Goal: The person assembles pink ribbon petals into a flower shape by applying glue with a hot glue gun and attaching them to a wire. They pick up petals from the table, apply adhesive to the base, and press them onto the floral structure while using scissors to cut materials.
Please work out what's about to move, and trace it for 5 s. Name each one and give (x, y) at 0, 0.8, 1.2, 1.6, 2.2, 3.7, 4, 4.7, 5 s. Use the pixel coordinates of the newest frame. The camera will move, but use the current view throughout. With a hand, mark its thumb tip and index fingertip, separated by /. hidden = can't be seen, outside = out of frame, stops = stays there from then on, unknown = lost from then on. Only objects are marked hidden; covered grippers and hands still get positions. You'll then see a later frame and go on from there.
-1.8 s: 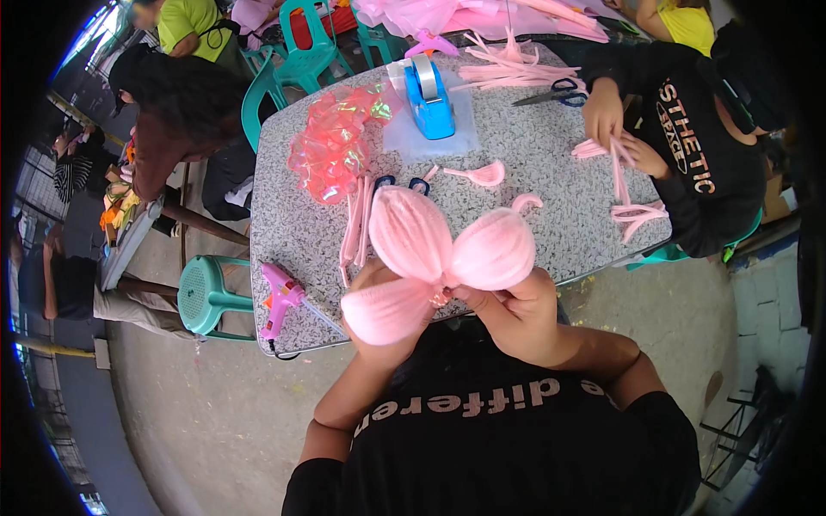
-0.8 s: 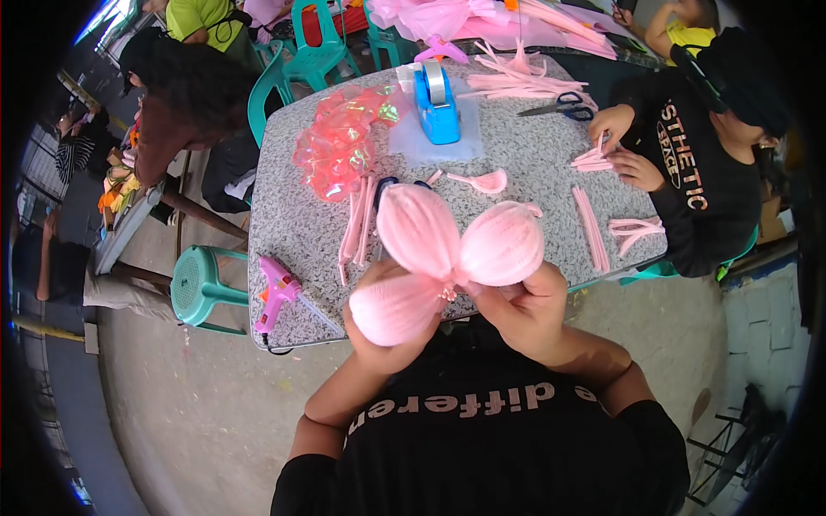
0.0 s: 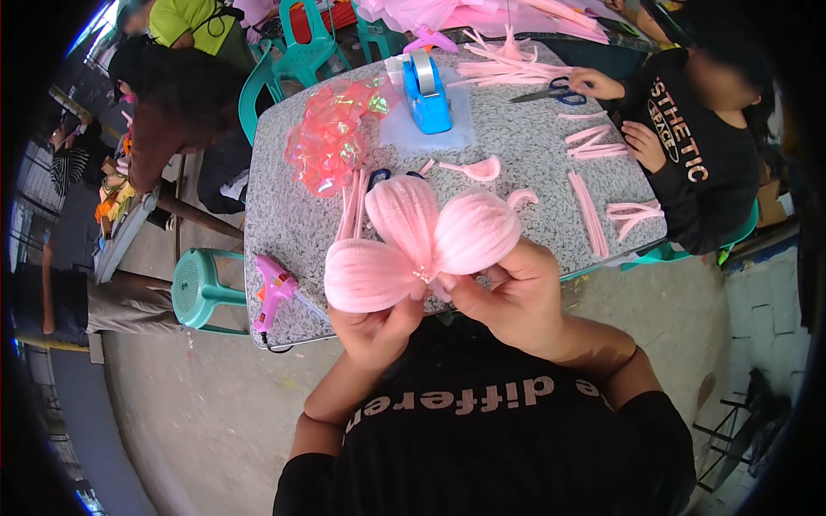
pink three-petal flower on wire stem: (417, 248) (397, 190) (402, 172) (440, 202) (409, 194) (427, 161) (435, 186) (433, 236) (434, 240)
left hand: (419, 286)/(409, 271) (396, 234)/(393, 212) (392, 204)/(420, 201) (429, 239)/(432, 233) (422, 224)/(416, 209) (413, 202)/(421, 182) (423, 230)/(422, 205) (436, 277)/(411, 247) (431, 280)/(413, 254)
right hand: (446, 277)/(451, 265) (447, 252)/(446, 242) (450, 208)/(452, 205) (446, 230)/(451, 224) (445, 249)/(437, 244) (458, 220)/(450, 208) (453, 230)/(446, 209) (466, 262)/(462, 238) (464, 268)/(459, 248)

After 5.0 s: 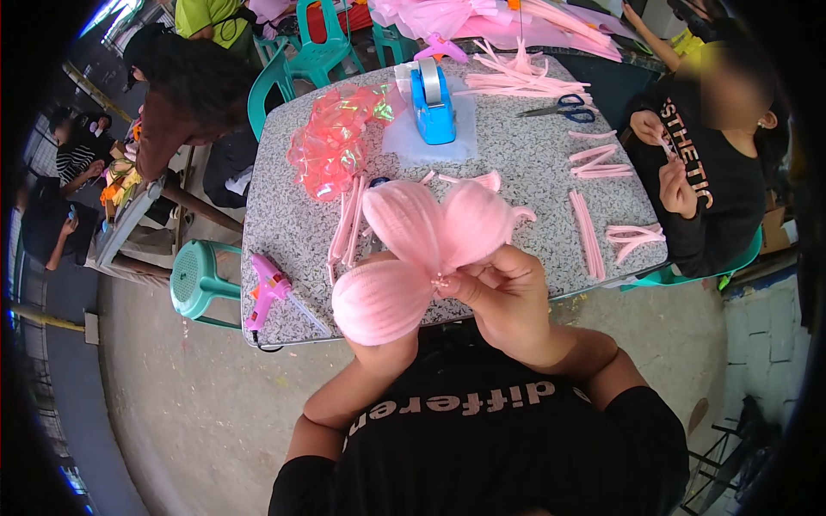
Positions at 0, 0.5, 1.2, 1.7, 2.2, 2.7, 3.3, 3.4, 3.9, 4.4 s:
pink three-petal flower on wire stem: (423, 255) (427, 253) (423, 258) (381, 220) (387, 181) (434, 140) (465, 186) (469, 197) (487, 217) (474, 161)
left hand: (419, 294)/(403, 267) (421, 289)/(415, 278) (418, 292)/(413, 279) (418, 257)/(406, 243) (413, 209)/(409, 199) (456, 254)/(456, 248) (453, 278)/(446, 275) (452, 281)/(445, 278) (454, 291)/(445, 285) (437, 283)/(429, 279)
right hand: (450, 286)/(447, 265) (450, 285)/(455, 265) (448, 281)/(467, 258) (470, 254)/(483, 250) (459, 258)/(454, 259) (467, 261)/(456, 265) (457, 228)/(438, 208) (459, 234)/(441, 222) (469, 251)/(455, 246) (464, 249)/(457, 222)

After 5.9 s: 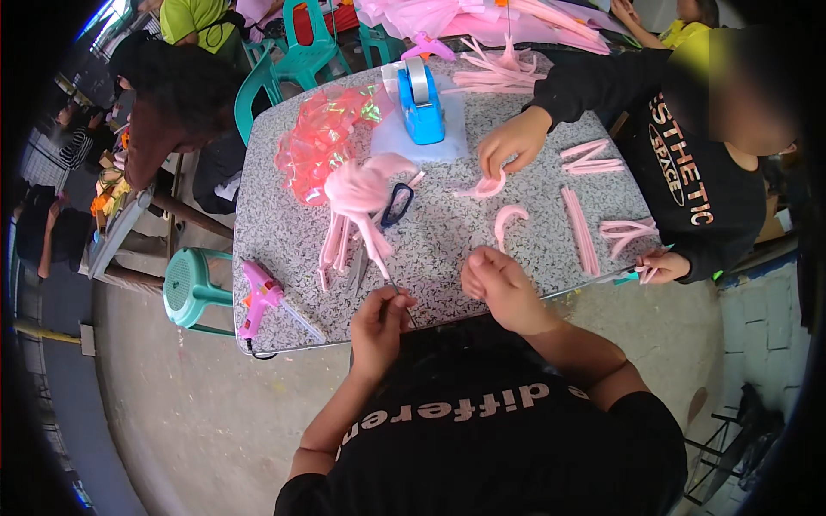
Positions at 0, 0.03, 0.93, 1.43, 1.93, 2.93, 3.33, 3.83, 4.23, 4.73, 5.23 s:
pink three-petal flower on wire stem: (359, 193) (352, 189) (366, 176) stops
pink pipe-cleaner petal: (488, 187) (488, 187) (488, 187) (488, 187) (475, 168) (438, 249) (429, 258) (418, 234) (451, 249) stops
pink pipe-cleaner petal: (506, 219) (506, 219) (504, 216) (517, 210) (522, 198) (481, 245) (480, 254) (476, 235) (474, 240) (481, 233) (414, 286)
pink hot glue gun: (262, 294) (262, 294) (262, 294) (262, 294) (262, 294) (262, 294) (262, 294) (262, 294) (262, 294) (239, 316) (364, 384)
left hand: (404, 302)/(406, 300) (400, 297)/(402, 295) (401, 247)/(401, 251) (417, 219)/(414, 212) (459, 210)/(458, 197) (451, 287)/(453, 280) (452, 295)/(455, 288) (433, 258)/(423, 259) (255, 299)/(229, 277) (259, 329)/(239, 317) (374, 393)/(367, 378)
right hand: (471, 261)/(469, 275) (471, 265)/(471, 280) (490, 237)/(506, 241) (514, 225)/(515, 228) (510, 219)/(509, 219) (474, 284)/(469, 272) (473, 292)/(467, 279) (492, 252)/(484, 248) (503, 245)/(500, 254) (504, 250)/(493, 240) (446, 294)/(436, 281)

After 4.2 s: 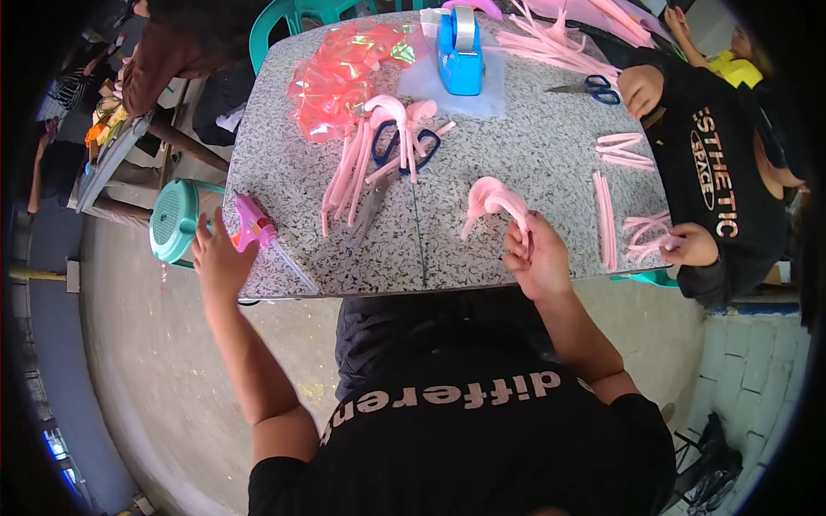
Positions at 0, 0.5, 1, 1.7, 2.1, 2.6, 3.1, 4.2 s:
pink pipe-cleaner petal: (508, 204) (529, 193) (464, 223) (464, 216) (469, 215) (469, 224) (546, 229) (606, 194)
pink hot glue gun: (253, 226) (223, 255) (360, 352) (377, 329) (381, 333) (354, 335) (259, 226) (270, 248)
left hand: (243, 237)/(217, 210) (244, 271)/(223, 256) (369, 360)/(363, 342) (385, 347)/(375, 333) (385, 351)/(372, 339) (364, 331)/(349, 313) (259, 238)/(233, 227) (197, 422)/(185, 420)
right hand: (532, 216)/(526, 225) (540, 221)/(529, 207) (475, 259)/(466, 242) (479, 249)/(461, 233) (482, 250)/(462, 233) (481, 260)/(461, 243) (554, 269)/(540, 243) (612, 226)/(603, 208)

